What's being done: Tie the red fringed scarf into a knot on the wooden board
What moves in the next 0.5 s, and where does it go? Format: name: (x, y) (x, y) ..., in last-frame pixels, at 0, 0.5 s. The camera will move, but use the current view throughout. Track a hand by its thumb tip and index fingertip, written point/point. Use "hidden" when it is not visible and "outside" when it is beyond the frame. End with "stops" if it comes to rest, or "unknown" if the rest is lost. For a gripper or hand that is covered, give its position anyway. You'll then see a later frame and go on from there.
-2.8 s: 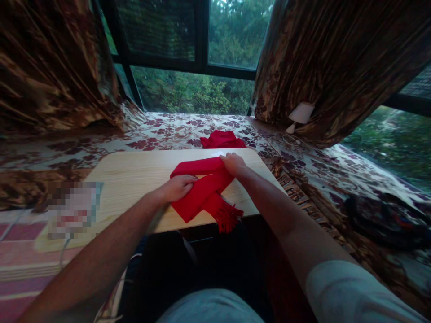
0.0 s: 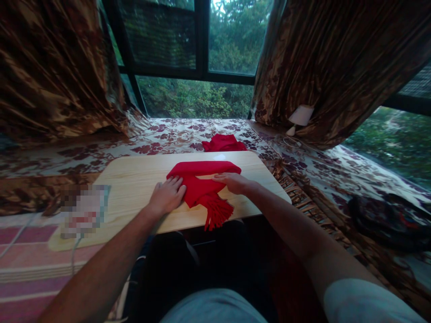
left hand: (183, 188)/(185, 181) (192, 173)/(191, 163)
right hand: (227, 184)/(211, 179) (217, 172)/(212, 167)

